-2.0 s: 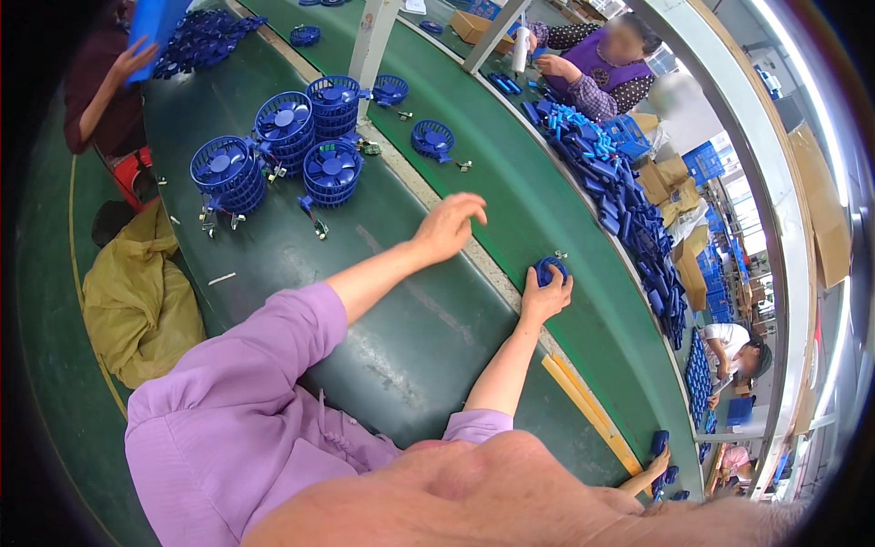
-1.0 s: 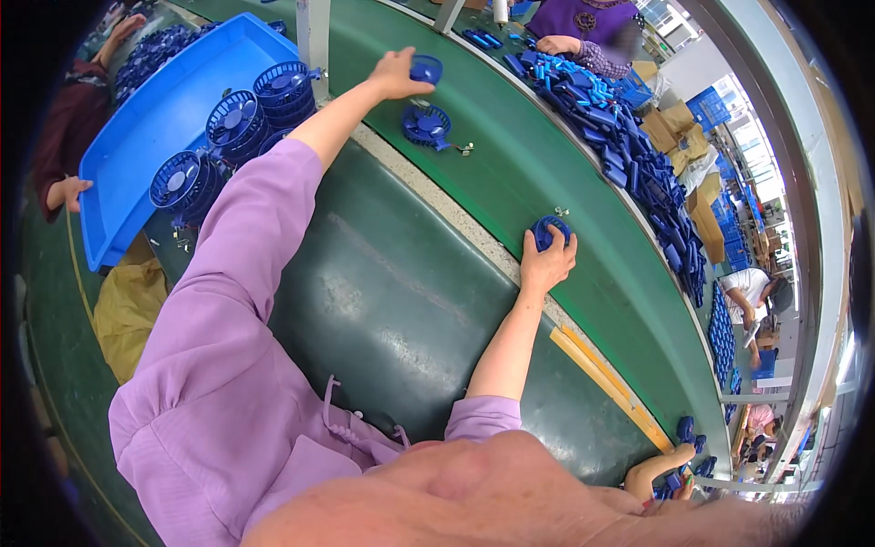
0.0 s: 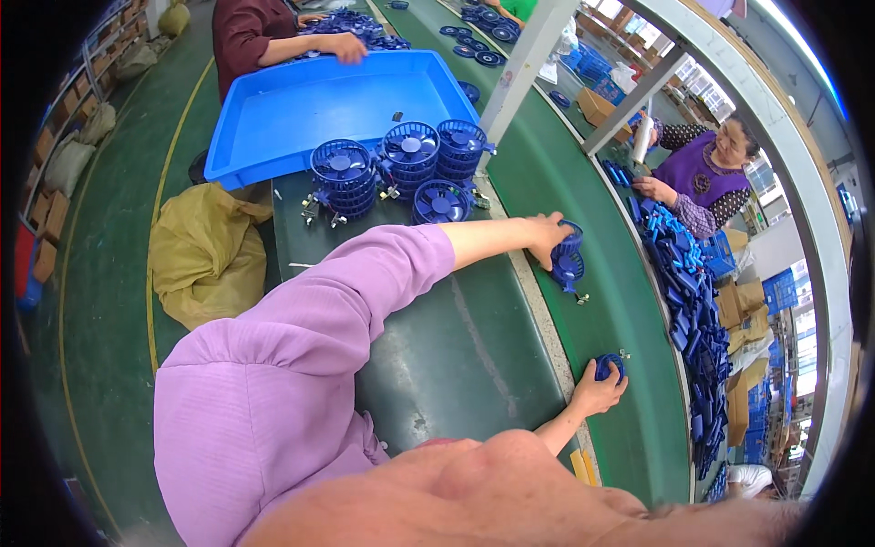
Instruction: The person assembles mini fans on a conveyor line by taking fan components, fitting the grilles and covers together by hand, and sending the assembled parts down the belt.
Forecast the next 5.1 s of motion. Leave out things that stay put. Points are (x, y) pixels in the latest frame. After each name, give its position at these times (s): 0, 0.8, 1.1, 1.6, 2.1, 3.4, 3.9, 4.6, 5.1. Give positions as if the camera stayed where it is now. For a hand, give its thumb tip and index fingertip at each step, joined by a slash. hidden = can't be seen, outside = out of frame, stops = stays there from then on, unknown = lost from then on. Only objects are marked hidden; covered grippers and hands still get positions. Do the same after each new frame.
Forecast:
blue fan housing with blades: (608, 368) (605, 365) (606, 368) (609, 364) (608, 351) (510, 204) (481, 180) stops
blue fan housing with blades: (566, 237) (581, 285) (569, 281) (476, 182) (460, 189) (490, 187) stops
blue fan housing with blades: (566, 265) (579, 299) (565, 294) (473, 199) (453, 207) hidden hidden hidden hidden
left hand: (546, 268)/(571, 230) (560, 302)/(596, 276) (546, 295)/(585, 265) (462, 213)/(496, 163) (447, 208)/(458, 173) (421, 210)/(412, 185) (414, 244)/(404, 199) (458, 259)/(446, 207) (449, 268)/(444, 218)
right hand: (592, 362)/(612, 363) (588, 361)/(609, 363) (590, 362)/(610, 364) (591, 360)/(611, 361) (591, 345)/(614, 343) (484, 207)/(507, 191) (472, 211)/(492, 188) (504, 309)/(517, 296) (504, 307)/(517, 296)

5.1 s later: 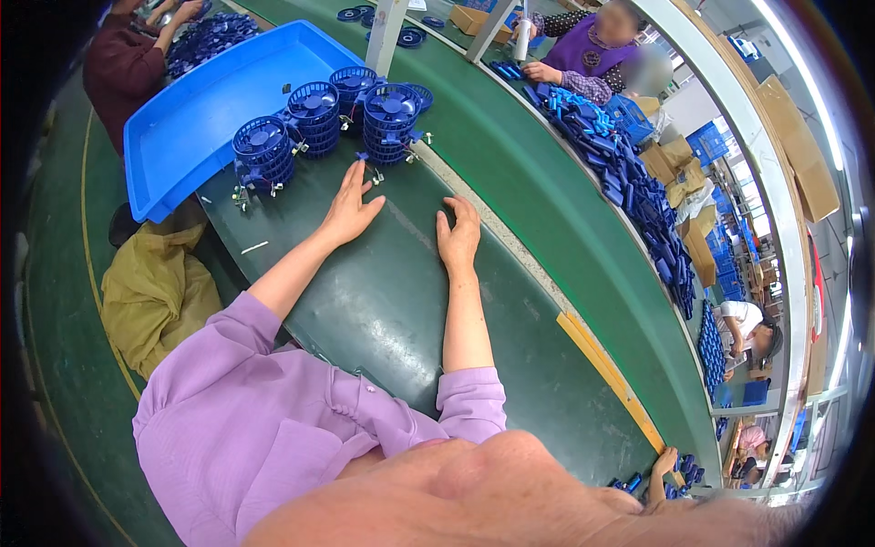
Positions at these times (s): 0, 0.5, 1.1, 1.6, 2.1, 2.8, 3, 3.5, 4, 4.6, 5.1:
blue fan housing with blades: (391, 105) (397, 106) (374, 49) (359, 73) stops
left hand: (380, 199)/(359, 159) (386, 137)/(393, 113) (367, 70)/(368, 61) (360, 88)/(366, 82) (426, 241)/(434, 230) (420, 238)/(428, 232) (423, 242)/(433, 235) (423, 242)/(434, 235) (413, 239)/(424, 231) (410, 244)/(422, 238) (409, 245)/(421, 239)
right hand: (442, 215)/(449, 200) (443, 215)/(450, 201) (444, 214)/(451, 201) (444, 214)/(449, 202) (458, 220)/(462, 209) (456, 248)/(461, 237) (460, 250)/(464, 239) (459, 248)/(463, 238) (445, 247)/(452, 239) stops

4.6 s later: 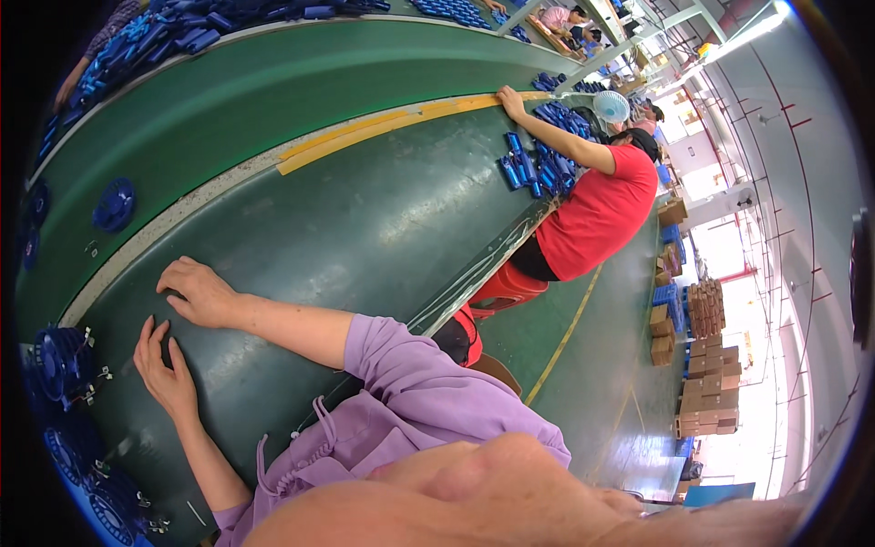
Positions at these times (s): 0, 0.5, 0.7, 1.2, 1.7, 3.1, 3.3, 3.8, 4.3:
blue fan housing with blades: (115, 205) (115, 205) (115, 205) (115, 205) (115, 205) (148, 201) (142, 244) (155, 244) (133, 277)
left hand: (167, 342)/(161, 326) (167, 344)/(162, 328) (168, 342)/(163, 326) (168, 342)/(162, 325) (168, 343)/(161, 327) (121, 217)/(130, 206) (107, 265)/(120, 240) (107, 277)/(119, 244) (97, 287)/(111, 250)
right hand: (174, 303)/(165, 290) (173, 305)/(164, 292) (174, 303)/(166, 292) (173, 301)/(165, 290) (171, 301)/(162, 291) (194, 229)/(185, 216) (193, 229)/(184, 216) (196, 236)/(189, 225) (189, 248)/(180, 235)

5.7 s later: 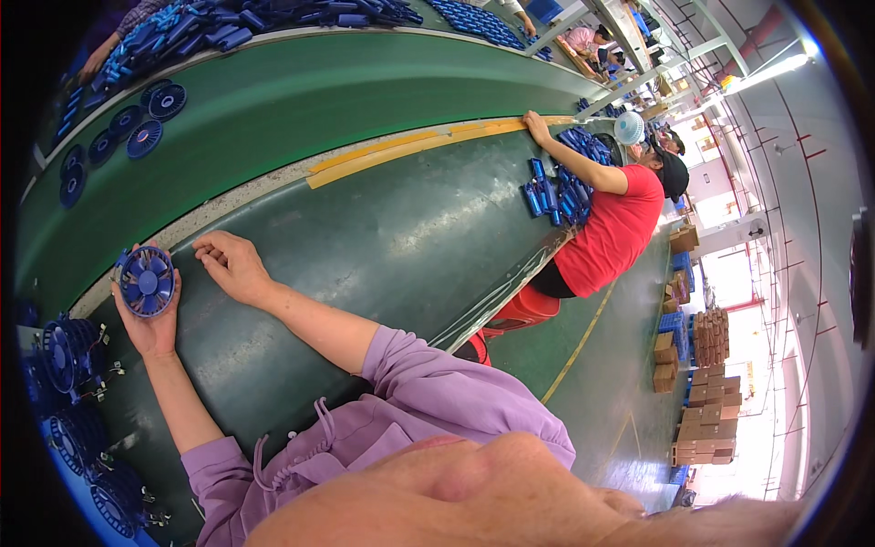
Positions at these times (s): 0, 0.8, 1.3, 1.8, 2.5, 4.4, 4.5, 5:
blue fan housing with blades: hidden hidden (154, 277) (143, 247) (145, 235) stops
round blue fan grille: (126, 122) (126, 122) (126, 122) (126, 122) (184, 136) (241, 232) stops
round blue fan grille: (145, 138) (145, 138) (145, 138) (145, 138) (220, 139) (290, 216) stops
round blue fan grille: (72, 186) (72, 186) (72, 186) (72, 186) (72, 186) (207, 181) (220, 209) (234, 246)
round blue fan grille: (72, 160) (72, 160) (72, 160) (72, 160) (72, 160) (72, 160) (72, 160) (247, 117)
round blue fan grille: (167, 101) (167, 101) (167, 101) (167, 101) (201, 117) (246, 311) stops
round blue fan grille: (155, 93) (155, 93) (155, 93) (155, 93) (189, 101) hidden hidden hidden

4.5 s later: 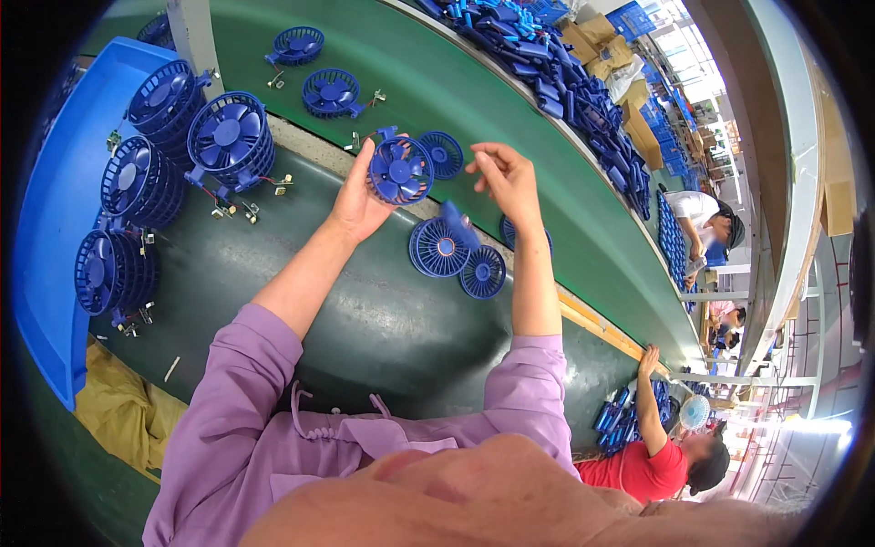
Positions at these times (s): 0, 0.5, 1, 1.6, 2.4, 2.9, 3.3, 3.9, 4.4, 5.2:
blue fan housing with blades: (401, 171) (437, 182) (484, 243) (453, 259) (465, 286) (552, 332) (602, 389) (579, 248) (650, 335) (650, 335)
blue fan housing with blades: (330, 93) (330, 93) (330, 93) (330, 93) (330, 93) (330, 93) (330, 93) (484, 173) (470, 182) (497, 245)
round blue fan grille: (511, 232) (511, 232) (532, 240) (484, 253) (458, 242) (504, 250) (531, 293) (579, 243) (654, 334) (654, 334)
round blue fan grille: (444, 246) (444, 246) (444, 246) (444, 246) (444, 246) (444, 246) (444, 246) (444, 246) (461, 263) (503, 243)
round blue fan grille: (459, 226) (427, 253) stops
round blue fan grille: (440, 155) (516, 174) (503, 227) (453, 369) stops
left hand: (368, 139)/(408, 137) (376, 140)/(414, 140) (411, 162)/(441, 170) (422, 167)/(452, 185) (434, 169)/(464, 185) (465, 222)/(462, 185) (437, 196)/(451, 179) (493, 187)/(503, 163) (462, 154)/(460, 141) (449, 169)/(469, 178)
right hand: (475, 160)/(477, 148) (505, 182)/(529, 157) (529, 239)/(524, 213) (475, 253)/(480, 221) (443, 225)/(473, 188) (489, 224)/(446, 186) (450, 248)/(475, 187) (536, 210)/(561, 202) (444, 285)/(468, 237) (492, 225)/(512, 202)

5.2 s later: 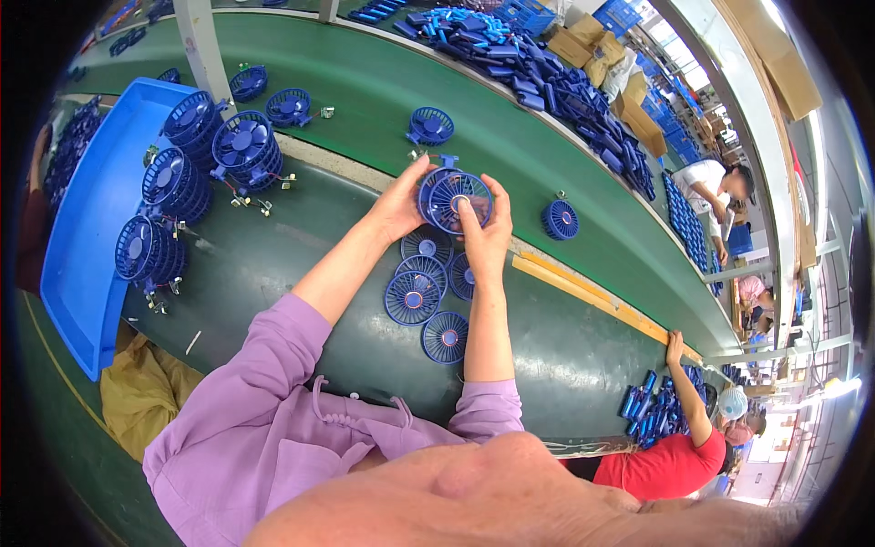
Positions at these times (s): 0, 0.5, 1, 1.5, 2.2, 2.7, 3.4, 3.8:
blue fan housing with blades: (444, 196) (454, 202) (520, 195) (574, 219) stops
blue fan housing with blades: (431, 126) (431, 126) (431, 126) (456, 144) (438, 205) (429, 203) (522, 204) (540, 211)
blue fan housing with blades: (288, 108) (288, 108) (288, 108) (288, 108) (288, 108) (288, 108) (288, 108) (397, 152)
round blue fan grille: (461, 202) (462, 204) (524, 194) (578, 218) stops
round blue fan grille: (463, 276) (463, 276) (463, 276) (464, 276) (455, 202) (440, 202) (524, 202) (544, 210)
left hand: (421, 159)/(442, 165) (427, 172)/(451, 175) (470, 176)/(474, 171) (458, 146)/(467, 147) (416, 161)/(442, 168) (414, 166)/(434, 165) (412, 143)/(435, 127) (395, 130)/(397, 123)
right hand: (463, 199)/(481, 178) (421, 217)/(462, 174) (498, 188)/(518, 172) (453, 307)/(463, 262) (456, 201)/(476, 176) (422, 220)/(460, 177) (511, 199)/(543, 186) (399, 327)/(395, 272)

